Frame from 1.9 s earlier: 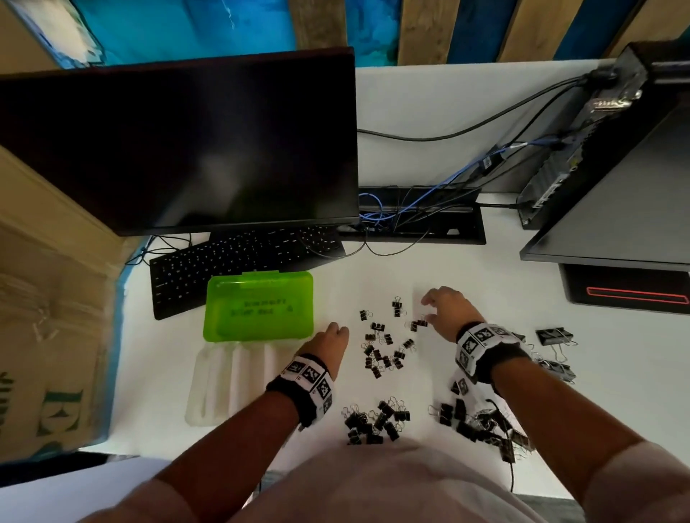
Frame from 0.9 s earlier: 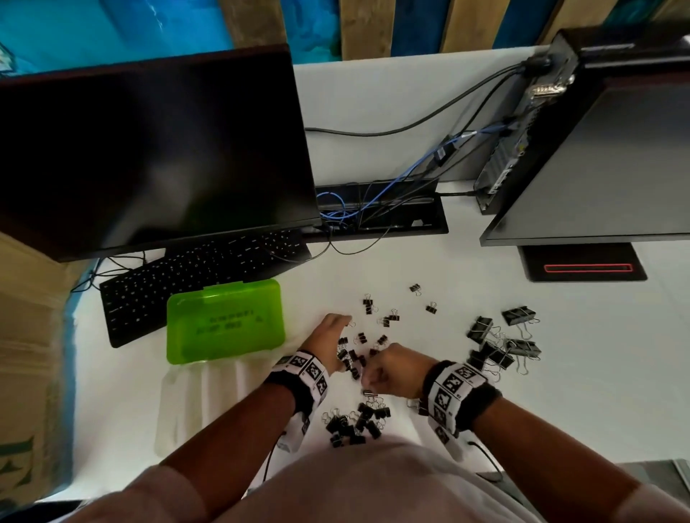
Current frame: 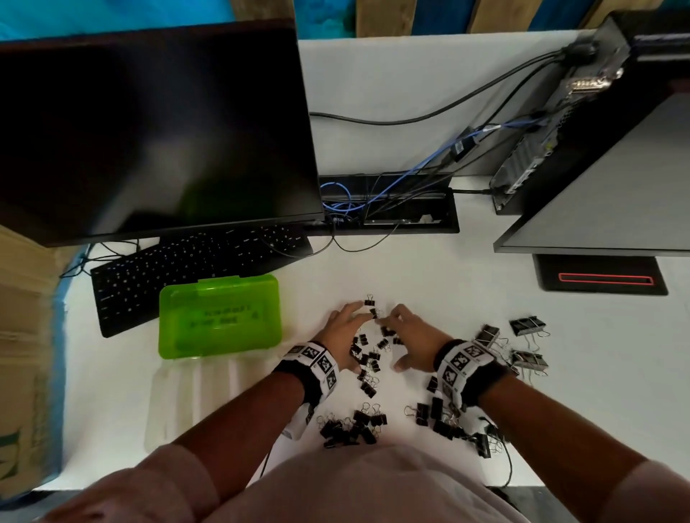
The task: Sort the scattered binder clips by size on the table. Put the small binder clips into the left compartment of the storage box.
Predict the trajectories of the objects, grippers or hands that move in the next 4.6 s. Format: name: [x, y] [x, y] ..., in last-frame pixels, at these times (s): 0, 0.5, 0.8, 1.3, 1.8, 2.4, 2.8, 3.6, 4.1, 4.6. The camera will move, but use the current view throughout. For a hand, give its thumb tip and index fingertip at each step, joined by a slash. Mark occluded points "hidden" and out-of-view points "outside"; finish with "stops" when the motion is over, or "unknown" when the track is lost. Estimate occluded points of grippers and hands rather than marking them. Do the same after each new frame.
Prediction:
bunch of small black binder clips: [372, 345] [364, 336] [368, 340] [364, 326] [360, 328] [337, 325] [308, 337] [137, 430] [149, 424] [157, 405]
bunch of small black binder clips: hidden hidden hidden hidden hidden [390, 311] [358, 297] [136, 389] [130, 392] [149, 405]
left hand: [361, 372]/[370, 314] [351, 376]/[358, 299] [369, 371]/[360, 300] [356, 361]/[344, 290] [361, 344]/[355, 315] [349, 331]/[347, 322] [326, 344]/[321, 334] [153, 423]/[149, 416] [165, 429]/[123, 399] [170, 427]/[147, 405]
right hand: [394, 367]/[379, 318] [389, 354]/[377, 304] [377, 373]/[366, 304] [395, 348]/[371, 287] [365, 341]/[361, 310] [386, 322]/[384, 306] [350, 307]/[354, 288] [129, 407]/[131, 386] [131, 408]/[122, 391] [152, 420]/[139, 402]

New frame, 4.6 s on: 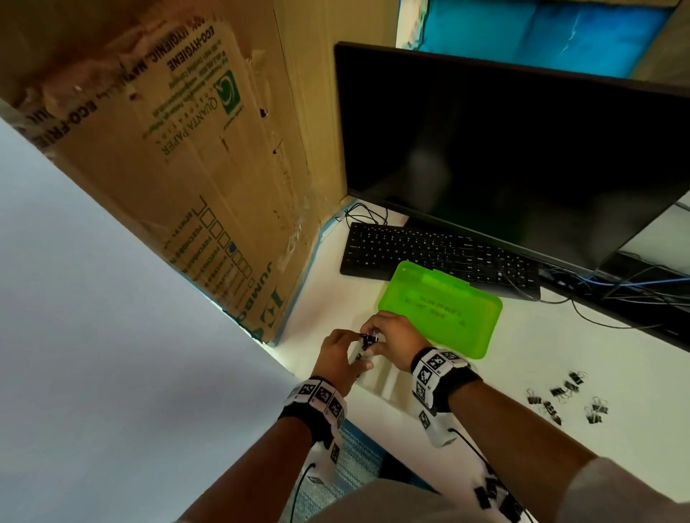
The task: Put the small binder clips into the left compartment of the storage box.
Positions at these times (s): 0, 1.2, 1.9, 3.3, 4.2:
handful of small black binder clips: [566, 398] [575, 407] [581, 427] [590, 444] [548, 382]
left hand: [370, 365]/[360, 338] [529, 427]/[565, 407] [524, 404]/[541, 414] [536, 425]/[542, 426] [522, 382]/[530, 386]
right hand: [368, 351]/[362, 332] [602, 425]/[567, 394] [583, 431]/[569, 419] [591, 453]/[578, 433] [554, 393]/[545, 375]

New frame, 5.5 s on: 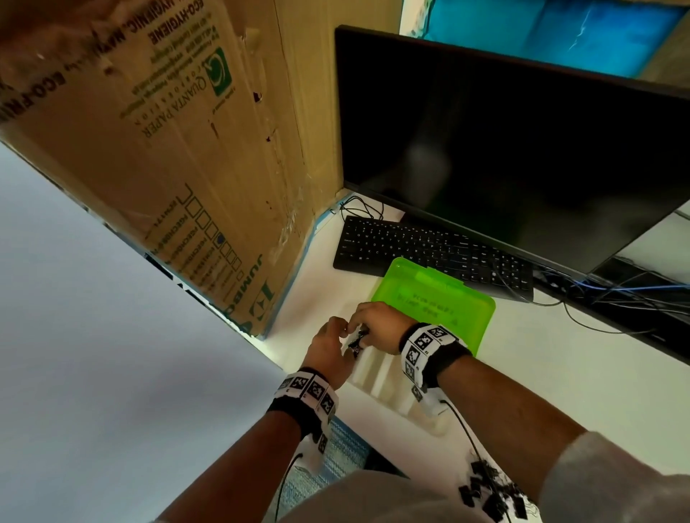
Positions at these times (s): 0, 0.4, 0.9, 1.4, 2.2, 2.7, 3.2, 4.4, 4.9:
bunch of medium black binder clips: [491, 492] [491, 492] [491, 492] [504, 487] [513, 466] [511, 458] [518, 438] [377, 351] [378, 349]
left hand: [352, 349]/[348, 330] [353, 355]/[348, 336] [347, 357]/[357, 343] outside/[519, 476] [509, 479]/[510, 467] [496, 461]/[506, 456] [490, 447]/[499, 447] [367, 372]/[370, 371] [374, 369]/[377, 348]
right hand: [364, 343]/[350, 332] [364, 334]/[349, 332] [421, 350]/[411, 354] outside/[519, 475] [560, 480]/[542, 453] [545, 486]/[528, 470] [571, 462]/[553, 451] [389, 338]/[393, 340] [388, 346]/[372, 335]

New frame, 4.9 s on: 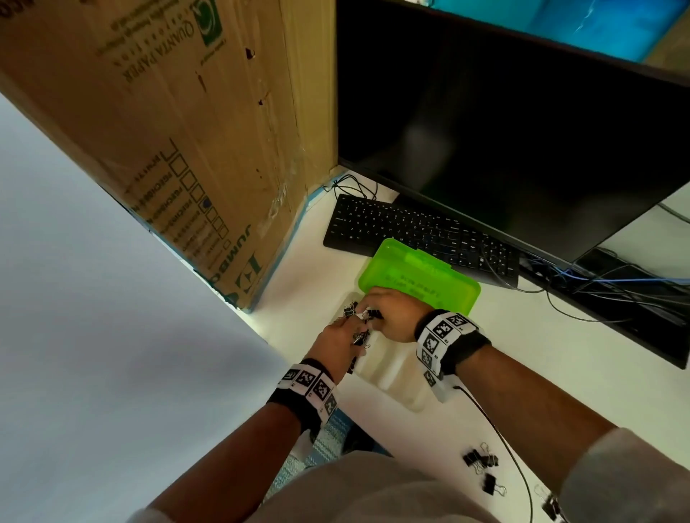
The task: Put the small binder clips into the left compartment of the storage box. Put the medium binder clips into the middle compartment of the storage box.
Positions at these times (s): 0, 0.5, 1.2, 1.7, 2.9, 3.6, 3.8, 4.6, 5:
few medium black binder clips: [482, 466] [482, 466] [482, 466] [482, 466] [490, 432] [463, 418] [469, 401] [375, 312] [358, 328]
medium black binder clip: hidden hidden hidden hidden [490, 474] [493, 452] [494, 445] [423, 318] [362, 320]
left hand: [358, 345]/[362, 325] [374, 354]/[366, 323] [360, 348]/[367, 328] [351, 351]/[362, 344] [475, 450]/[488, 444] [466, 400]/[472, 411] [465, 395]/[473, 402] [372, 329]/[380, 326] [356, 340]/[360, 333]
right hand: [373, 323]/[358, 312] [373, 322]/[361, 310] [377, 340]/[356, 320] [399, 313]/[368, 307] [501, 482]/[501, 473] [501, 468]/[489, 464] [501, 450]/[488, 427] [432, 320]/[423, 320] [382, 318]/[365, 323]

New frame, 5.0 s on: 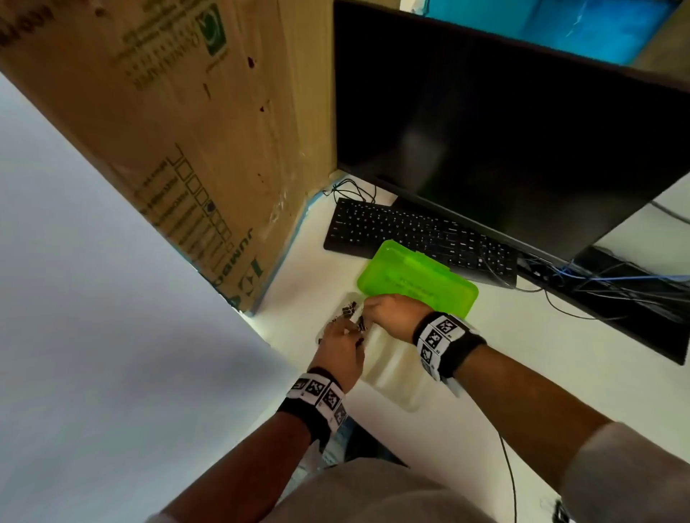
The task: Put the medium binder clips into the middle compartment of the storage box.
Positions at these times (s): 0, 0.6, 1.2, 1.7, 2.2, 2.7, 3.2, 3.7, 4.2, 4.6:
bunch of larger black binder clips: outside outside outside outside [601, 474] [452, 344] [383, 344] [380, 347] [376, 350] [373, 353]
left hand: [358, 341]/[362, 334] [481, 410]/[488, 405] outside [567, 495]/[582, 503] [560, 449]/[559, 449] [435, 351]/[432, 352] [381, 352]/[380, 351] [399, 352]/[406, 337] [387, 347]/[400, 337] [523, 491]/[546, 476]
right hand: [383, 319]/[366, 324] [551, 400]/[515, 389] outside outside/[598, 514] [602, 480]/[590, 456] [461, 348]/[451, 332] [402, 342]/[372, 336] [445, 360]/[421, 348] [503, 403]/[480, 393] [608, 479]/[574, 440]

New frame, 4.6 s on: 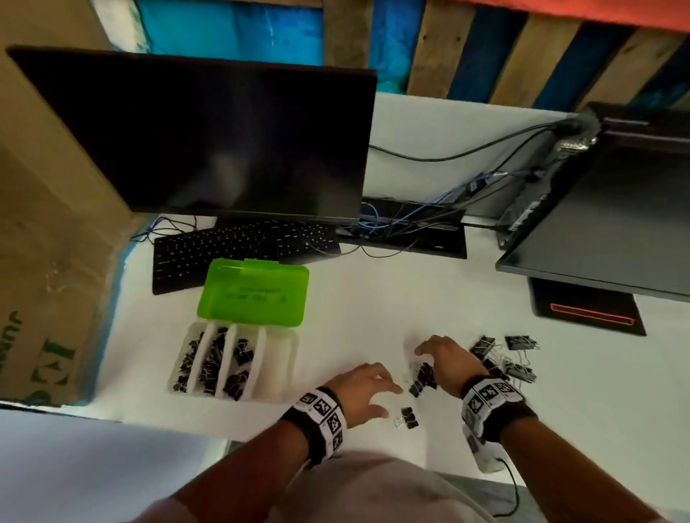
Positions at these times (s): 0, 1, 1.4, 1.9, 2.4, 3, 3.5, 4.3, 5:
few larger black binder clips: [409, 417] [404, 401] [398, 402] [390, 407] [384, 427] [392, 427] [374, 386] [321, 358] [237, 368]
few larger black binder clips: [423, 377] [462, 363] [434, 399] [410, 409] [412, 426] [427, 412] [403, 414] [357, 366] [252, 354]
left hand: [387, 411]/[401, 389] [389, 385]/[399, 389] [402, 404]/[402, 388] [381, 406]/[390, 395] [382, 422]/[384, 414] [381, 462]/[392, 447] [370, 394]/[376, 386] [303, 357]/[315, 353] [244, 366]/[217, 337]
right hand: [441, 364]/[415, 350] [468, 382]/[459, 350] [440, 396]/[426, 380] [409, 400]/[402, 396] [402, 425]/[399, 438] [424, 406]/[419, 412] [402, 406]/[386, 391] [371, 364]/[363, 368] [249, 346]/[246, 353]

